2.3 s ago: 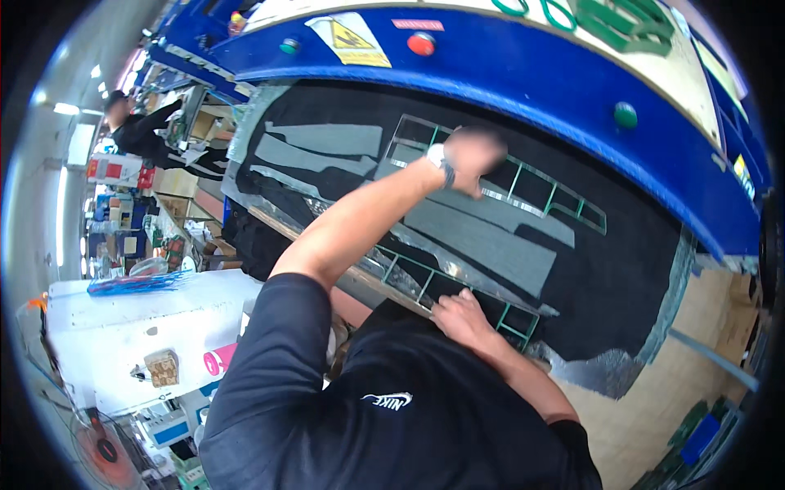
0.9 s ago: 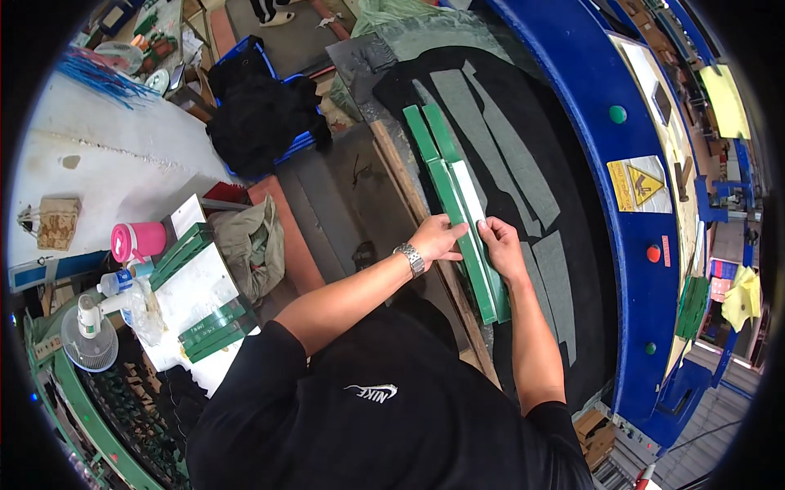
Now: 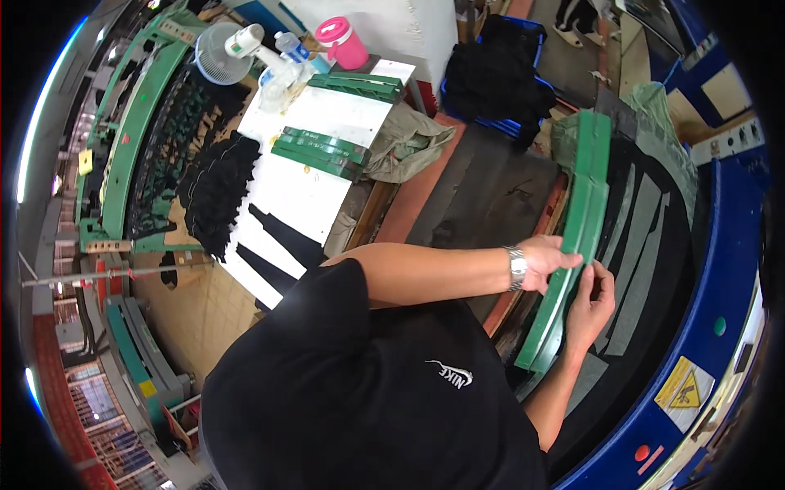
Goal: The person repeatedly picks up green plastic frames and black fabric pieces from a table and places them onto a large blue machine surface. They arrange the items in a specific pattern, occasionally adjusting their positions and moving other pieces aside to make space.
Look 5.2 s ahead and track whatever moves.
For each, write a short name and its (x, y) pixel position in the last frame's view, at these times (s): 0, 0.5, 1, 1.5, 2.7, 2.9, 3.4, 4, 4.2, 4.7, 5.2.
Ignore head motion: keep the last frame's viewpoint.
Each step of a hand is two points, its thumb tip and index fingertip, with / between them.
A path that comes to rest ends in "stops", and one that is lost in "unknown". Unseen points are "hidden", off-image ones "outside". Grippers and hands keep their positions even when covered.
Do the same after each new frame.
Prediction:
long green cutting die: (573, 239) (436, 157) (404, 140) (320, 200) (300, 209) (300, 209) hidden hidden hidden hidden hidden
long green cutting die: (590, 241) (451, 151) (419, 131) (324, 192) (305, 204) (305, 204) hidden hidden hidden hidden hidden
left hand: (579, 257)/(580, 256) (451, 160)/(454, 162) (428, 141)/(433, 144) (326, 193)/(332, 193) (304, 195)/(312, 198) (317, 176)/(320, 178) (452, 69)/(455, 65) (641, 205)/(643, 204) (644, 267)/(647, 264) (507, 458)/(509, 458) (476, 449)/(492, 454)
right hand: (590, 270)/(590, 265) (520, 230)/(522, 229) (476, 177)/(482, 173) (466, 180)/(467, 175) (469, 255)/(478, 245) (512, 314)/(523, 308) outside outside unknown

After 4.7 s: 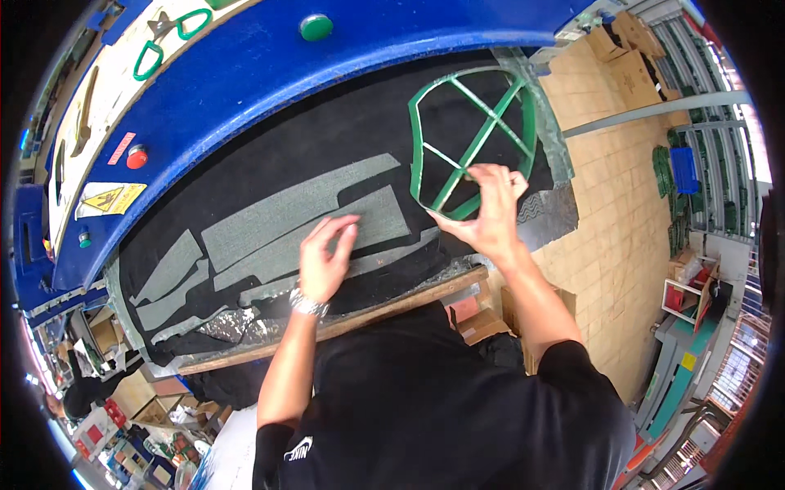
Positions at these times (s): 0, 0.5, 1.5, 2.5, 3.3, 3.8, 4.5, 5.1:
rounded green cutting die: (472, 141) (451, 163) (447, 165) (467, 184) (467, 184) (467, 184) (500, 226) (535, 204)
rounded black fabric piece: hidden hidden hidden hidden hidden hidden (467, 232) (404, 269)
sliding cutting board with wooden edge: (325, 227) (325, 227) (325, 227) (319, 198) (315, 166) (314, 177) (317, 237) (317, 237)
left hand: (352, 231)/(353, 222) (402, 229)/(390, 200) (403, 235)/(397, 208) (339, 305)/(330, 290) (324, 263)/(313, 247) (329, 274)/(312, 266) (429, 239)/(417, 239) (385, 276)/(386, 253)
right hand: (437, 212)/(465, 168) (428, 230)/(453, 180) (481, 208)/(489, 172) (362, 152)/(362, 141) (401, 240)/(402, 218) (395, 266)/(407, 237) (494, 258)/(496, 211) (559, 237)/(534, 202)

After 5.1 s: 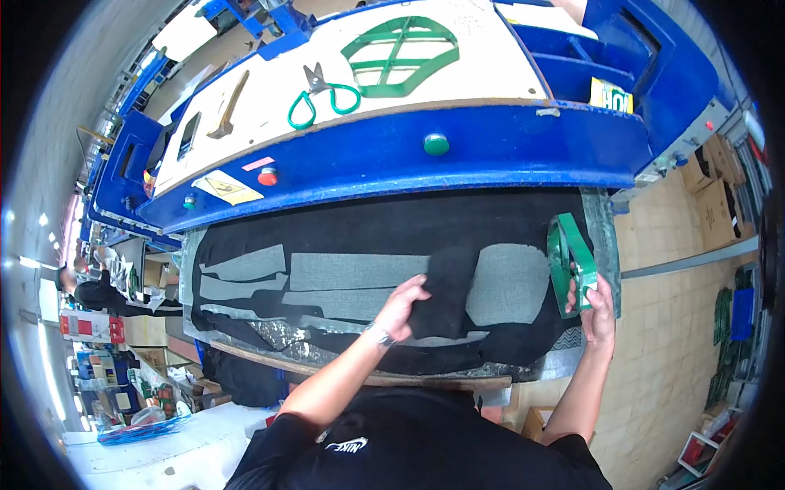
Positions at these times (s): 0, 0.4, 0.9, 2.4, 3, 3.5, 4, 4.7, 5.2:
rounded green cutting die: (572, 263) (546, 268) (557, 283) (520, 44) stops
rounded black fabric piece: (444, 292) (373, 277) (282, 105) (270, 101) stops
large black fabric sheet: (386, 263) (386, 263) (386, 263) (386, 263) (391, 281) (384, 263) (386, 282) (391, 279) (411, 277)
left hand: (428, 297)/(435, 281) (349, 285)/(353, 222) (245, 129)/(238, 118) (216, 301)/(212, 298) (204, 266)/(199, 274) (213, 269)/(207, 277) (205, 296)/(200, 303) (195, 304)/(188, 304) (307, 331)/(296, 312)
right hand: (587, 291)/(573, 266) (552, 298)/(555, 263) (564, 345)/(571, 278) (542, 211)/(541, 227) (543, 227)/(544, 244) (543, 229)/(560, 246) (544, 259)/(560, 279) (540, 296)/(557, 308) (587, 303)/(598, 318)

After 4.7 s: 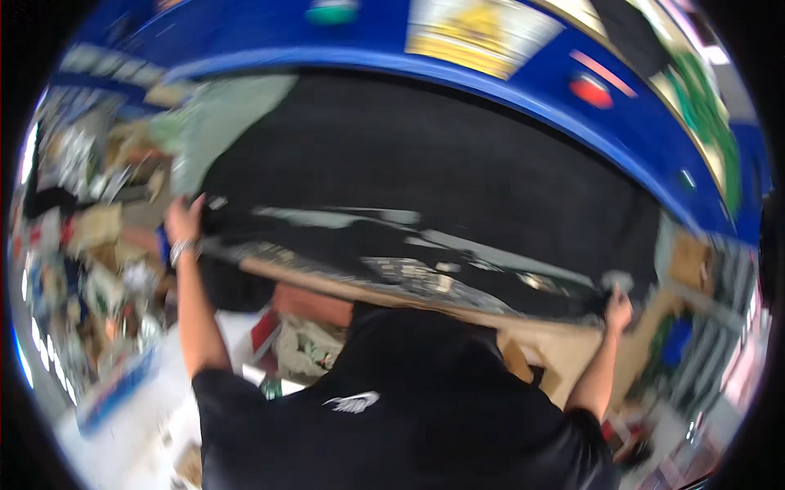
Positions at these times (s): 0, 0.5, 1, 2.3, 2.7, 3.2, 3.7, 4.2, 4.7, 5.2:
large black fabric sheet: (435, 190) (505, 211) (546, 215) (497, 202) (481, 203) (511, 220) (413, 182) (434, 176) (348, 194) (348, 194)
left hand: (196, 204)/(181, 203) (431, 271)/(427, 245) (473, 270)/(480, 242) (494, 303)/(487, 297) (504, 333)/(497, 325) (439, 297)/(428, 281) (220, 198)/(196, 206) (230, 218)/(202, 204) (210, 226)/(202, 217) (365, 382)/(362, 378)
right hand: (615, 280)/(615, 290) (626, 292)/(624, 304) (630, 292)/(631, 297) (646, 178)/(651, 176) (659, 199)/(664, 201) (574, 266)/(581, 252) (489, 301)/(496, 282) (321, 285)/(315, 261) (386, 248)/(380, 240) (400, 287)/(393, 289)

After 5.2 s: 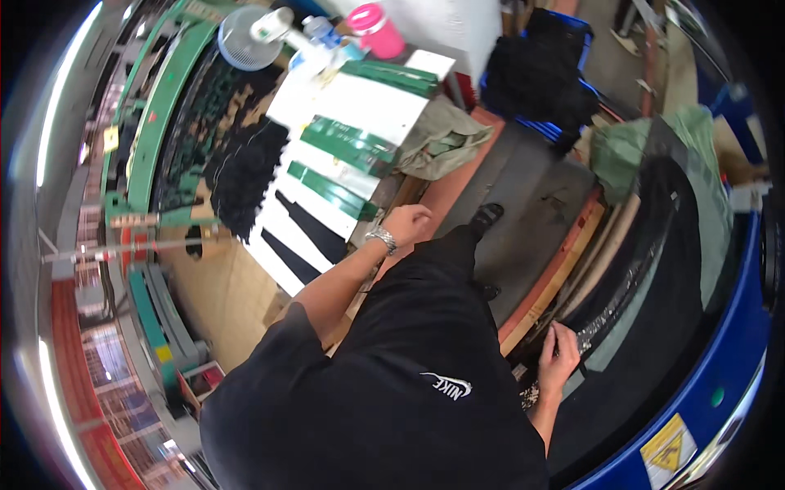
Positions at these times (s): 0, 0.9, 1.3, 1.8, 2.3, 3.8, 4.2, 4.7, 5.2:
long green cutting die: (330, 194) (331, 196) (313, 183) (536, 134) (635, 292) (617, 252) stops
long green cutting die: (335, 186) (329, 186) (318, 174) (564, 144) (677, 383) (684, 320) (669, 333) stops
left hand: (427, 219)/(431, 215) (333, 191)/(333, 193) (311, 176)/(310, 173) (529, 113)/(534, 100) (651, 260)/(645, 265) (674, 201)/(680, 196) (670, 201)/(677, 197) stops
right hand: (553, 331)/(555, 325) (495, 217)/(494, 210) (471, 218)/(475, 210) (530, 224)/(582, 214) (588, 378)/(619, 392) (577, 374)/(595, 392) stops

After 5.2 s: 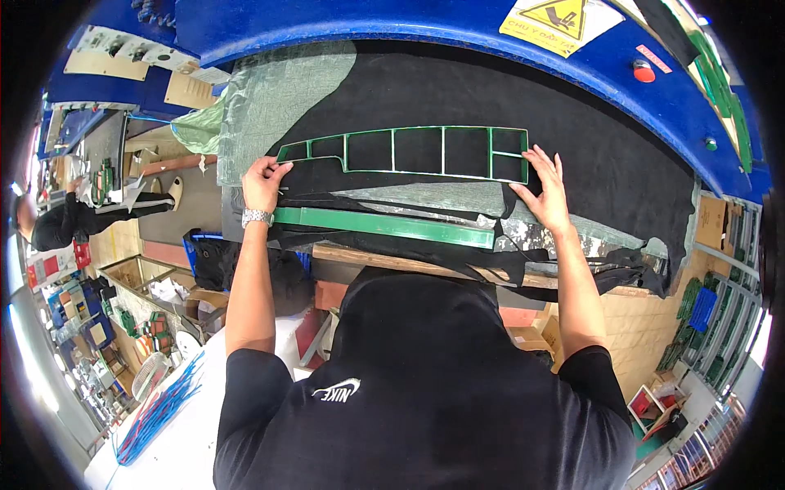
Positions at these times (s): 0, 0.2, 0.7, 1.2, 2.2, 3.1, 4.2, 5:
long green cutting die: (411, 151) (412, 151) (413, 148) (407, 150) (558, 232) (396, 141) (414, 140) (428, 154)
left hand: (289, 167)/(277, 164) (289, 166)/(277, 162) (289, 166)/(277, 160) (291, 165)/(281, 139) (579, 440)/(599, 424) (316, 172)/(301, 145) (318, 164)/(308, 140) (326, 186)/(317, 164)
right hand: (515, 187)/(525, 154) (515, 186)/(525, 154) (513, 186)/(523, 155) (514, 187)/(528, 148) (587, 215)/(569, 219) (397, 166)/(376, 128) (531, 185)/(543, 167) (546, 188)/(557, 168)

